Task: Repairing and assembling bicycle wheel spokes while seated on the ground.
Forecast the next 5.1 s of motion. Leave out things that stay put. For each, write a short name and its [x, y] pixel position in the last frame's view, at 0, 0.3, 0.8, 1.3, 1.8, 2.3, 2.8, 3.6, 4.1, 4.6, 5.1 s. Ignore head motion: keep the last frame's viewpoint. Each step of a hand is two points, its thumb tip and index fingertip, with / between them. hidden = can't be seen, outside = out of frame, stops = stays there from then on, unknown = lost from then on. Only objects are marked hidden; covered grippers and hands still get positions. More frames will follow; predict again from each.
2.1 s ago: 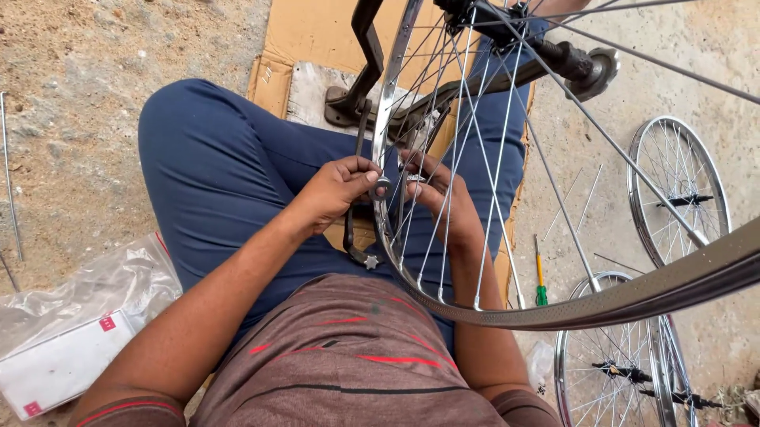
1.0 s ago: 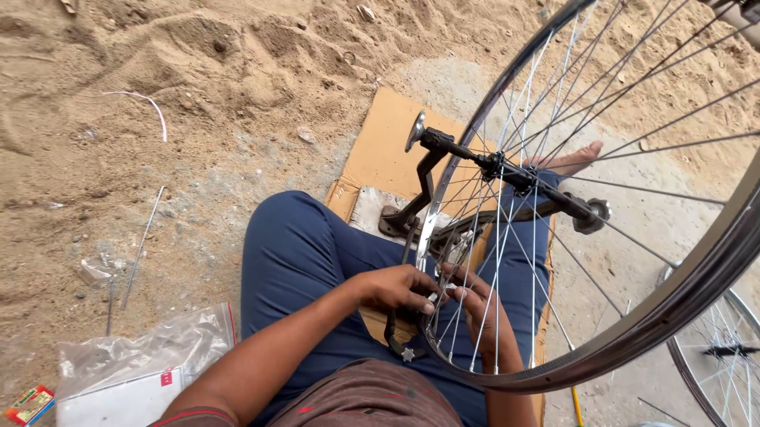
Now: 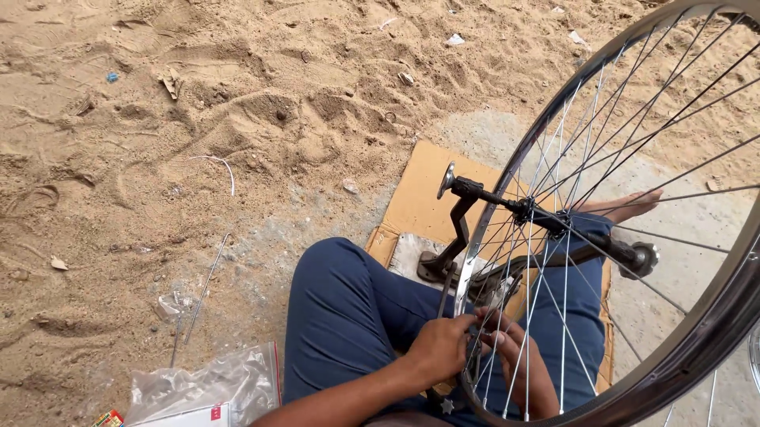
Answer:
chrome spoked bicycle wheel: [544, 219] [543, 221] [550, 227] [555, 223] [556, 220] [555, 219] [555, 216] [561, 214] [555, 220] [570, 247] [582, 270]
small round metal spoke wrench: [473, 336] [475, 324] [479, 327] [482, 364] [494, 367] [489, 372] [474, 328] [484, 319] [382, 131] [515, 229] [438, 263]
clear zip bag with white box: [204, 394] [204, 394] [204, 394] [204, 394] [204, 394] [204, 394] [204, 394] [204, 394] [204, 394] [204, 394] outside
left hand: [472, 340]/[478, 327] [473, 322]/[479, 314] [472, 332]/[479, 318] [480, 370]/[482, 356] [506, 378]/[489, 346] [484, 386]/[490, 367] [472, 329]/[479, 314] [477, 329]/[496, 328] [384, 139]/[383, 112] [493, 224]/[502, 209] outside/[216, 382]
right hand: [497, 332]/[484, 311] [493, 333]/[483, 312] [492, 337]/[486, 307] [496, 333]/[490, 301] [504, 336]/[491, 308] [501, 334]/[490, 308] [502, 335]/[489, 306] [513, 334]/[491, 315] [588, 359]/[544, 353] unknown

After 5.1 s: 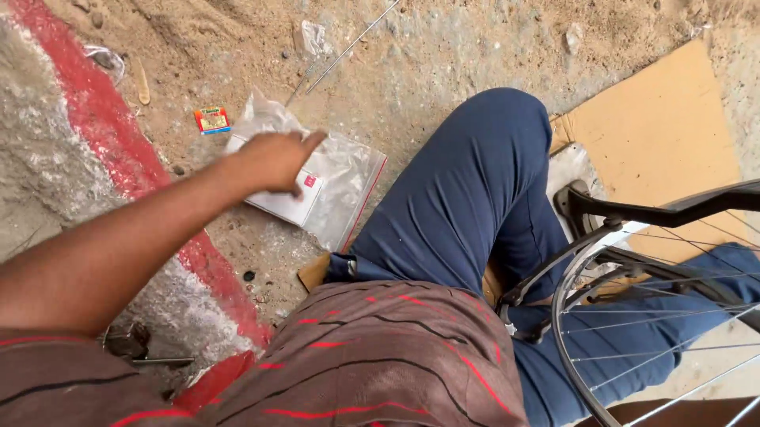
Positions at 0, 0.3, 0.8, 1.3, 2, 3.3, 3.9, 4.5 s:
chrome spoked bicycle wheel: outside [744, 336] outside outside [718, 331] [758, 341] outside outside
small round metal spoke wrench: [729, 224] [678, 204] [504, 138] hidden hidden hidden hidden hidden
clear zip bag with white box: [306, 180] [294, 161] [320, 155] stops
left hand: [298, 195]/[321, 129] [282, 205]/[289, 138] [543, 159]/[620, 146] outside [699, 230]/[719, 236] [559, 257]/[578, 222] stops

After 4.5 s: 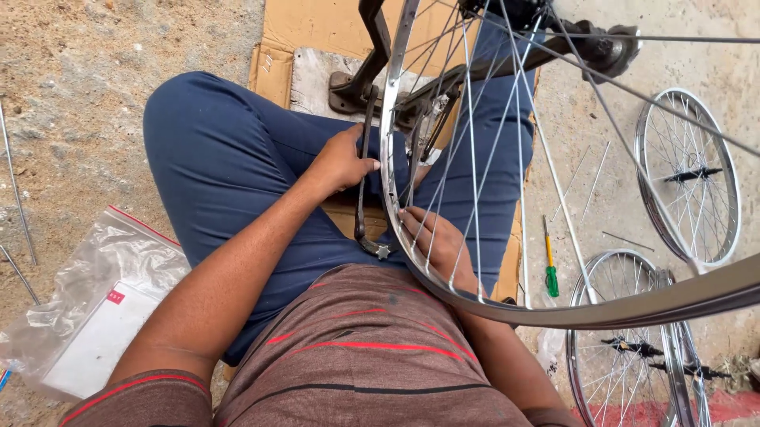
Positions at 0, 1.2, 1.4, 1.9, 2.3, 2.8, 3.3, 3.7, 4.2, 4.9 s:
chrome spoked bicycle wheel: [517, 36] [499, 23] [502, 25] [494, 31] [502, 21] [507, 24] [510, 27] [505, 31] [488, 36] [498, 47]
small round metal spoke wrench: hidden [406, 184] [400, 197] [408, 210] [417, 235] [420, 234] [420, 228] [423, 201] [415, 227] [409, 231]
left hand: [376, 165]/[365, 128] [402, 184]/[416, 169] [402, 199]/[414, 181] [420, 227]/[412, 205] [419, 246]/[435, 236] [421, 241]/[442, 221] [420, 235]/[422, 223] [414, 205]/[429, 194] [412, 224]/[420, 214] [422, 247]/[405, 227]
right hand: [409, 241]/[404, 215] [424, 184]/[420, 157] [428, 186]/[422, 159] [434, 195]/[423, 169] [459, 200]/[437, 178] [460, 205]/[438, 183] [457, 202]/[435, 178] [444, 202]/[426, 176] [427, 189]/[418, 158] [424, 197]/[416, 163]

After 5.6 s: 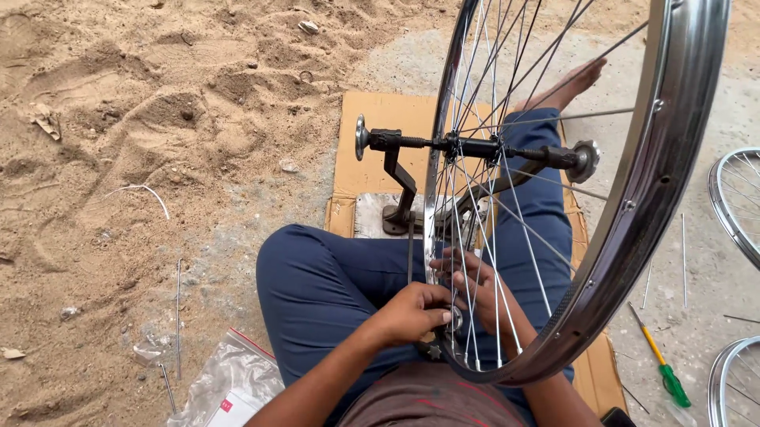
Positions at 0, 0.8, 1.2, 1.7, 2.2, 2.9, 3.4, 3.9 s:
small round metal spoke wrench: [452, 318] [441, 298] [440, 305] [440, 312] [437, 313] [432, 310] [322, 235] hidden
left hand: [452, 317]/[462, 308] [438, 300]/[441, 287] [441, 317]/[437, 302] [439, 319]/[450, 315] [451, 323]/[438, 306] [433, 317]/[423, 308] [312, 232]/[330, 232] [337, 175]/[318, 137]
right hand: [455, 274]/[445, 252] [453, 281]/[443, 258] [459, 282]/[445, 260] [459, 280]/[445, 261] [454, 285]/[440, 265] [450, 276]/[432, 265] [439, 280]/[435, 260] [520, 213]/[567, 171]

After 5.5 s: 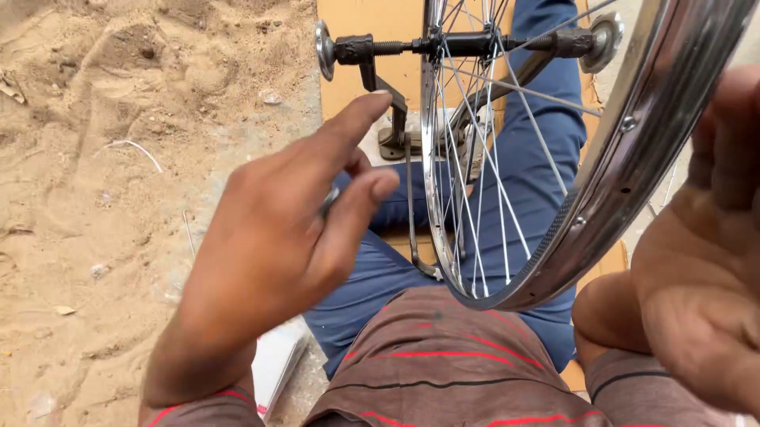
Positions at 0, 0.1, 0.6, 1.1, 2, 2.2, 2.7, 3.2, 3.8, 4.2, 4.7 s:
chrome spoked bicycle wheel: hidden hidden [469, 53] [468, 33] [463, 22] [460, 23] [459, 29] [462, 29] [465, 25] stops
small round metal spoke wrench: [331, 196] [332, 170] hidden hidden hidden hidden hidden hidden hidden hidden hidden
left hand: [372, 172]/[363, 88] [379, 149]/[370, 89] outside outside outside outside outside outside outside outside outside

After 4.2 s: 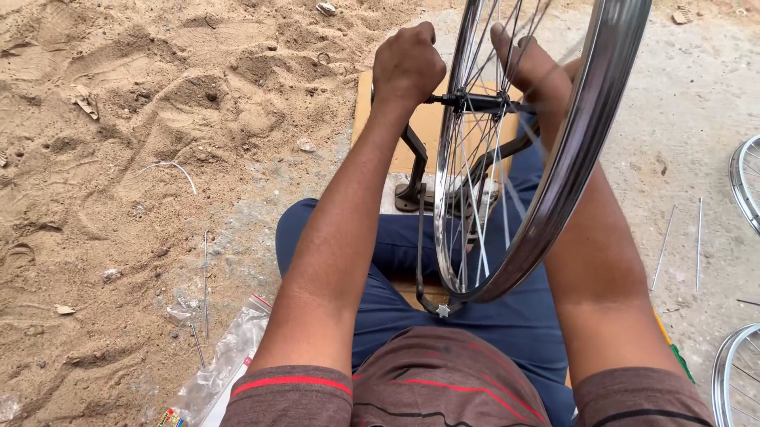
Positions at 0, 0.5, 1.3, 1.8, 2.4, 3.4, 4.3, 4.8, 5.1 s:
chrome spoked bicycle wheel: [480, 103] [484, 100] [488, 90] [489, 95] [490, 94] hidden [543, 139] [560, 190] [562, 185]
left hand: [422, 49]/[426, 48] [422, 44]/[426, 45] [431, 38]/[433, 39] [432, 40]/[434, 40] [433, 43]/[434, 43] [431, 50]/[434, 44] [427, 199]/[432, 185] [448, 243]/[443, 225] [448, 244]/[441, 227]
right hand: [499, 51]/[508, 46] [505, 18]/[495, 56] [503, 60]/[488, 61] [528, 12]/[519, 29] [533, 0]/[514, 28] unknown

